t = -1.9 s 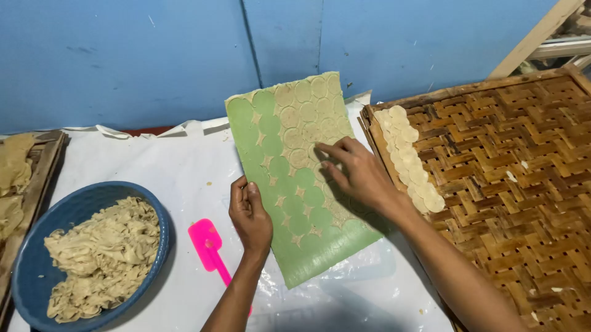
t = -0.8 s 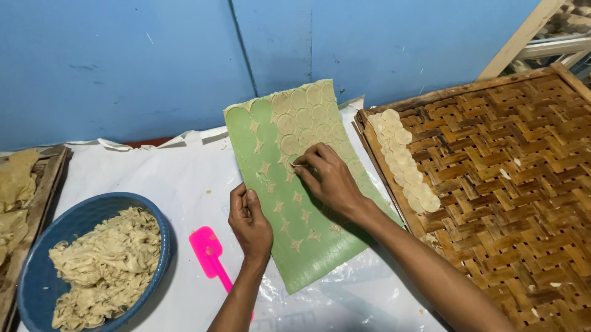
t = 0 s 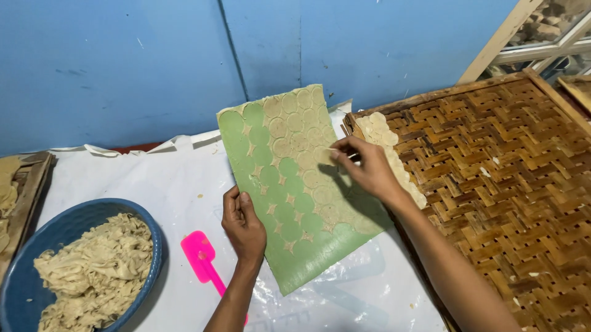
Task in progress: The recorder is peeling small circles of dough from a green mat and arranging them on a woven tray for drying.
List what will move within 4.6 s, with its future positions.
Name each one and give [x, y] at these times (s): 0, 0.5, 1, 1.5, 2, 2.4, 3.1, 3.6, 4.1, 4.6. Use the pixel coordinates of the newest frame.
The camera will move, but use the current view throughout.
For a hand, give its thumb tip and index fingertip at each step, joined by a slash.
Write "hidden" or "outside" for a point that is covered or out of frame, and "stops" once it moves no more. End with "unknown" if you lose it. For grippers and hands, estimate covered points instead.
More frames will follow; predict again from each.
small dough circle: [330, 152] [396, 152] [398, 149] hidden hidden hidden hidden hidden hidden hidden
small dough circle: [321, 196] [324, 197] [326, 197] [326, 198] [319, 191] [321, 192] [323, 194] [330, 196] [402, 160] [407, 161]
left hand: [244, 195]/[248, 186] [245, 195]/[250, 186] [246, 196]/[251, 185] [257, 196]/[246, 173] [247, 196]/[246, 181] [248, 197]/[251, 185] stops
right hand: [334, 159]/[335, 152] [396, 152]/[397, 147] [404, 150]/[404, 145] [395, 146]/[398, 138] [331, 188]/[326, 179] [329, 194]/[321, 187] [326, 193]/[326, 189] [338, 194]/[336, 191] [406, 162]/[405, 158] [414, 160]/[414, 157]

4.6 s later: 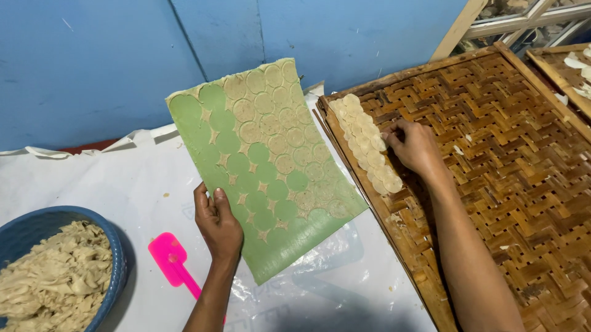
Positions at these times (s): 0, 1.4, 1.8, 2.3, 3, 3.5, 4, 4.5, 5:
small dough circle: [306, 200] [307, 201] [306, 199] [326, 186] [387, 157] stops
right hand: [386, 141]/[386, 138] [312, 205]/[314, 200] [311, 204]/[312, 197] [337, 185]/[333, 182] [393, 160]/[392, 155] [391, 155]/[391, 149] [361, 161]/[357, 150] [330, 190]/[327, 184] [328, 188]/[328, 176]

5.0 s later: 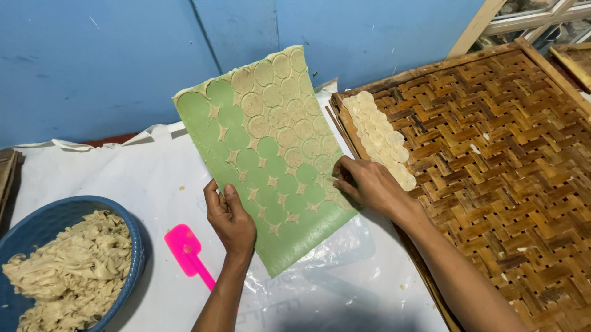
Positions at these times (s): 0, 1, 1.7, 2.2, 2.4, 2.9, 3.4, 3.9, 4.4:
green mat: [272, 160] [269, 154] [269, 154] [279, 150] [301, 152] [272, 136] stops
small dough circle: [331, 184] [404, 166] [409, 164] [412, 169] stops
small dough circle: hidden [350, 197] [352, 198] [358, 206] [357, 212] [342, 198] [340, 195] stops
left hand: [227, 188]/[226, 175] [225, 187]/[223, 174] [223, 186]/[222, 175] [224, 175]/[227, 164] [243, 158]/[247, 151] [216, 161]/[218, 164] [218, 163]/[222, 166] stops
right hand: [340, 184]/[340, 172] [410, 168]/[409, 165] [414, 162]/[417, 157] [429, 152]/[427, 144] [408, 151]/[407, 142] [357, 199]/[348, 190] [354, 200]/[344, 191] [358, 196]/[349, 190] [347, 194]/[346, 190]

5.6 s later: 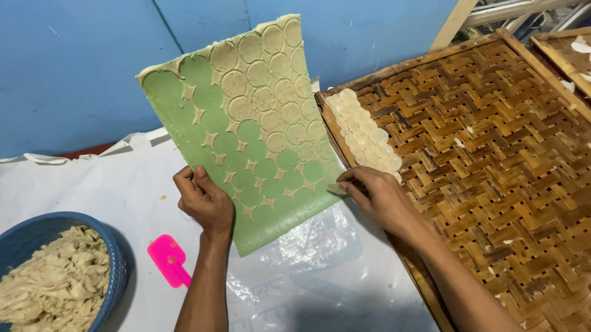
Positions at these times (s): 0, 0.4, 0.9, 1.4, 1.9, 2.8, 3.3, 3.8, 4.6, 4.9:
green mat: [246, 135] [244, 135] [245, 133] [247, 132] [254, 133] [253, 134] [252, 133] [254, 134] [261, 139] [261, 139]
small dough circle: [337, 189] [394, 179] [400, 173] stops
small dough circle: hidden [333, 171] [334, 170] [335, 170] [332, 173] [334, 174] [334, 173] [333, 177] [350, 98] [352, 90]
right hand: [346, 186]/[342, 182] [404, 178]/[401, 176] [406, 169]/[406, 166] [410, 166]/[409, 155] [347, 181]/[346, 172] [342, 176]/[345, 172] [345, 175]/[343, 174] [341, 183]/[340, 178] [360, 98]/[359, 94] [364, 88]/[363, 85]

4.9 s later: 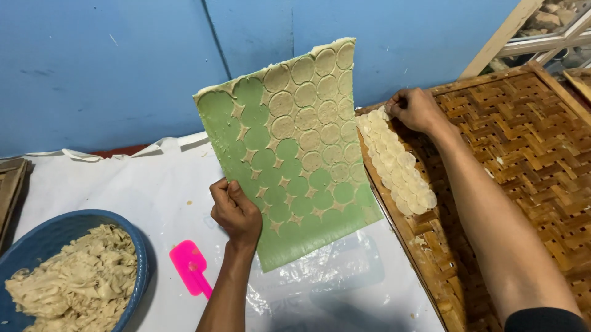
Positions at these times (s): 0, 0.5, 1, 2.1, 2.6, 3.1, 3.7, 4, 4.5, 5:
small dough circle: [312, 161] [314, 162] [313, 161] [311, 166] [315, 168] [310, 174] [379, 147] [391, 124] stops
right hand: [392, 110]/[391, 107] [394, 119]/[390, 109] [402, 106]/[408, 102] [316, 166]/[315, 161] [318, 164]/[318, 161] [310, 174]/[310, 171] [374, 152]/[375, 144] [391, 126]/[390, 121] [392, 120]/[393, 115] [400, 122]/[399, 110]

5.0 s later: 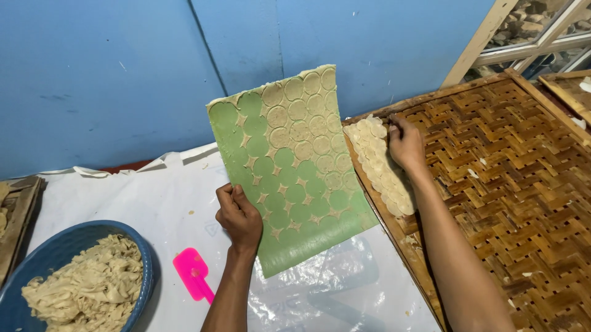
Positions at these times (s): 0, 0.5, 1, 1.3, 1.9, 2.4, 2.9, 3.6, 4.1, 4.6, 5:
small dough circle: [304, 150] [304, 152] [303, 155] [304, 155] [305, 154] [305, 154] [330, 145] [392, 140] hidden hidden hidden
right hand: [389, 132]/[388, 121] [366, 127]/[367, 120] [313, 163]/[304, 149] [309, 158]/[306, 148] [308, 157]/[308, 152] [307, 159]/[305, 157] [339, 142]/[338, 135] [392, 140]/[393, 135] [389, 134]/[392, 125] [331, 155]/[326, 148] [328, 152]/[326, 145]

